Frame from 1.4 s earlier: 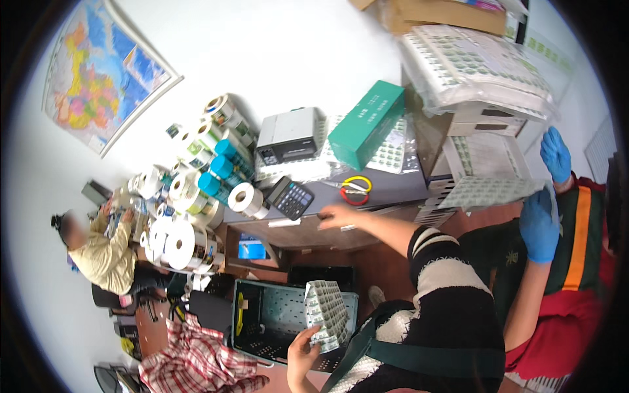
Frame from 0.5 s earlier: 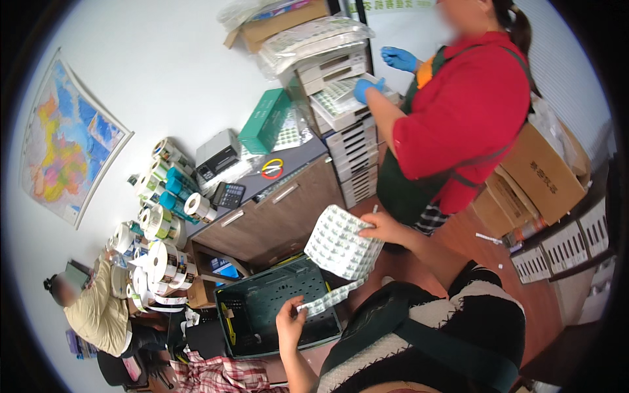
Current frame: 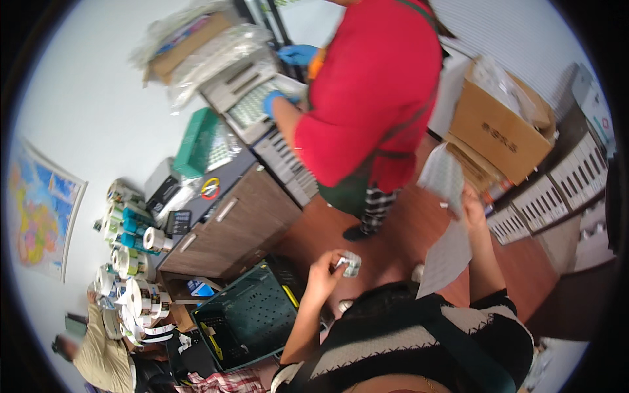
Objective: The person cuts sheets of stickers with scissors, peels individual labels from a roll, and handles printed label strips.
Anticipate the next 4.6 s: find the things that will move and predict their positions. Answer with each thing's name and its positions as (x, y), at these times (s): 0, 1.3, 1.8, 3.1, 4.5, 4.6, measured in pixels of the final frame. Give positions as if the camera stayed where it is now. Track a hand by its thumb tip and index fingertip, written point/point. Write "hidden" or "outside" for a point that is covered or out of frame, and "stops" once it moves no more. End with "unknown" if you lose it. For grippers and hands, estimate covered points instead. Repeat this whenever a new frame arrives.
large sheet of green round stickers: (447, 216) (511, 89) (428, 30) (283, 29) (273, 43) (273, 42)
narrow strip of green round stickers: (350, 263) (452, 119) (416, 95) hidden (233, 44) (233, 48)
clear plastic bag of sticker sheets with a green label: (216, 61) (216, 61) (216, 61) (216, 61) (208, 72) (208, 73)
left hand: (344, 266)/(342, 255) (444, 113)/(440, 112) (411, 90)/(408, 91) (223, 26)/(220, 29) (255, 26)/(253, 22) (257, 28)/(253, 25)
right hand: (462, 195)/(449, 180) (497, 77)/(491, 77) (410, 21)/(409, 21) (277, 22)/(271, 25) (260, 34)/(243, 36) (260, 33)/(242, 36)

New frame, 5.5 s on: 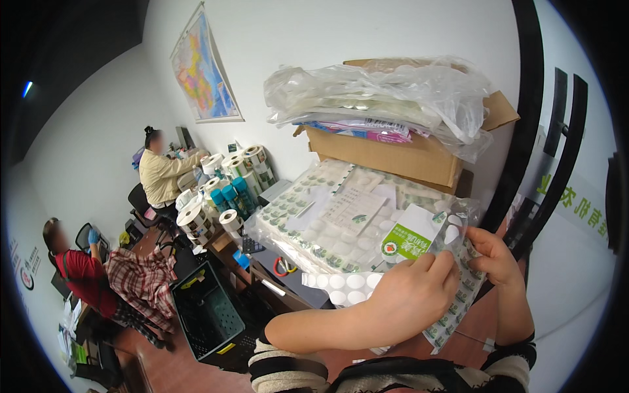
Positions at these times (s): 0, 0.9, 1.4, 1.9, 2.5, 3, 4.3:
large sheet of green round stickers: hidden (437, 296) (423, 303) (435, 300) (393, 251) (344, 235) (360, 243)
narrow strip of green round stickers: (345, 286) (342, 286) (340, 287) (337, 285) (343, 280) (350, 273) hidden
clear plastic bag of sticker sheets with a green label: (362, 221) (352, 209) (353, 216) (351, 218) (343, 219) (343, 223) (374, 226)
left hand: (437, 287)/(446, 266) (415, 235)/(437, 223) (422, 256)/(444, 240) (426, 257)/(443, 238) (450, 267)/(450, 253) (453, 262)/(451, 253) (315, 208)/(314, 203)

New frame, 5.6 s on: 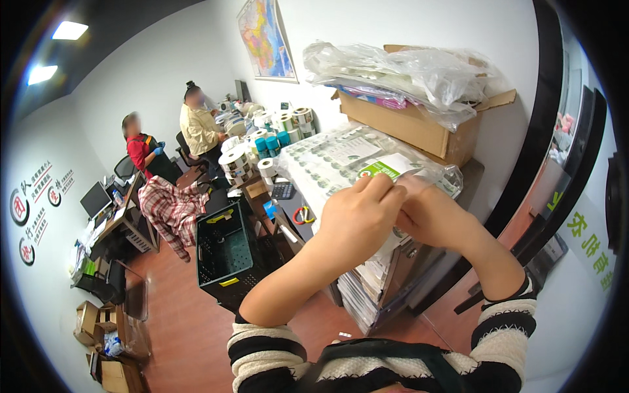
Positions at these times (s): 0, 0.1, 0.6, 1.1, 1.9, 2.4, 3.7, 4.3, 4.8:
narrow strip of green round stickers: hidden hidden hidden hidden (220, 353) (169, 349) (121, 293) (117, 258) (114, 240)
clear plastic bag of sticker sheets with a green label: (359, 165) (362, 164) (375, 174) (360, 170) stops
left hand: (387, 206)/(399, 195) (390, 205)/(402, 193) (373, 175)/(368, 161) (340, 222)/(348, 197) (199, 342)/(188, 320) (160, 346)/(157, 343) (163, 357)/(166, 360) (143, 312)/(146, 314) (136, 304)/(137, 306)
right hand: (395, 213)/(396, 205) (392, 207)/(393, 202) (387, 209)/(392, 205) (436, 306)/(428, 295) (231, 356)/(233, 354) (177, 354)/(180, 353) (123, 285)/(126, 286) (119, 254)/(120, 255) (116, 236)/(117, 237)

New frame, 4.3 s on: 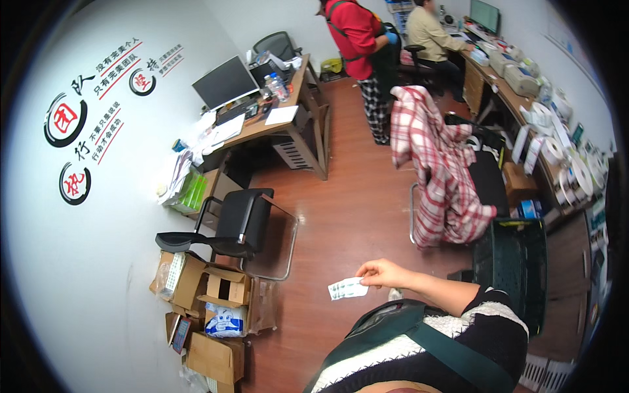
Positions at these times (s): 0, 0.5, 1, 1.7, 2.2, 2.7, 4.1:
narrow strip of green round stickers: (348, 289) (319, 214) (317, 168) (359, 99) (386, 79) (399, 69) (454, 81)
left hand: (338, 339)/(337, 337) (312, 309)/(311, 309) (318, 169)/(322, 169) (356, 107)/(359, 108) (378, 90)/(381, 90) (394, 74)/(396, 74) (447, 80)/(448, 82)
right hand: (362, 284)/(357, 280) (330, 208)/(328, 206) (317, 160)/(317, 158) (359, 92)/(359, 92) (386, 72)/(390, 69) (398, 65)/(401, 63) (449, 82)/(451, 84)

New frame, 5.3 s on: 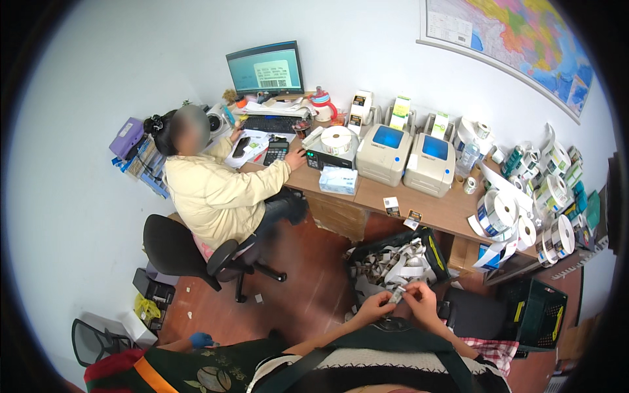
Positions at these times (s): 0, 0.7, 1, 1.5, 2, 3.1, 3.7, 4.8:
narrow strip of green round stickers: (398, 294) (419, 270) (425, 272) (414, 261) (405, 258) (404, 259) (405, 262) (405, 270)
left hand: (395, 306)/(396, 302) (421, 278)/(420, 274) (424, 276)/(422, 272) (413, 266)/(411, 261) (405, 262)/(402, 260) (402, 263)/(401, 260) (403, 265)/(401, 263) (402, 270)/(400, 269)
right hand: (405, 296)/(407, 289) (423, 274)/(423, 268) (429, 271)/(428, 268) (417, 262)/(418, 262) (408, 259)/(409, 259) (406, 260)/(407, 261) (407, 263)/(408, 261) (520, 293)/(511, 297)

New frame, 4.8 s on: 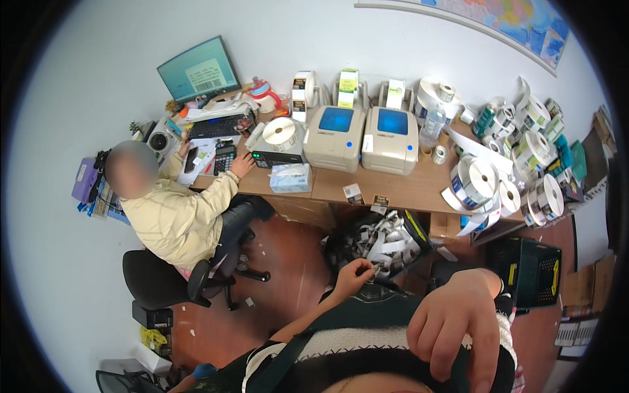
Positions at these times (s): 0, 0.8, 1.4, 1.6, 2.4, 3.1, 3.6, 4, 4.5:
narrow strip of green round stickers: (375, 270) (384, 271) (365, 278) (361, 282) (367, 276) (350, 261) (349, 256) stops
strip of green and white printed barcode labels: hidden (387, 173) (387, 173) (387, 173) (385, 205) (389, 217) stops
left hand: (372, 271)/(370, 269) (380, 270)/(379, 269) (362, 278)/(361, 277) (358, 282)/(356, 280) (364, 274)/(363, 273) (350, 259)/(351, 258) (348, 256)/(350, 253) stops
right hand: (481, 366)/(464, 379) (483, 352)/(472, 372) (394, 200)/(396, 196) (387, 199)/(390, 194) (385, 224)/(383, 224) (388, 241)/(384, 239) (393, 236)/(385, 233) stops

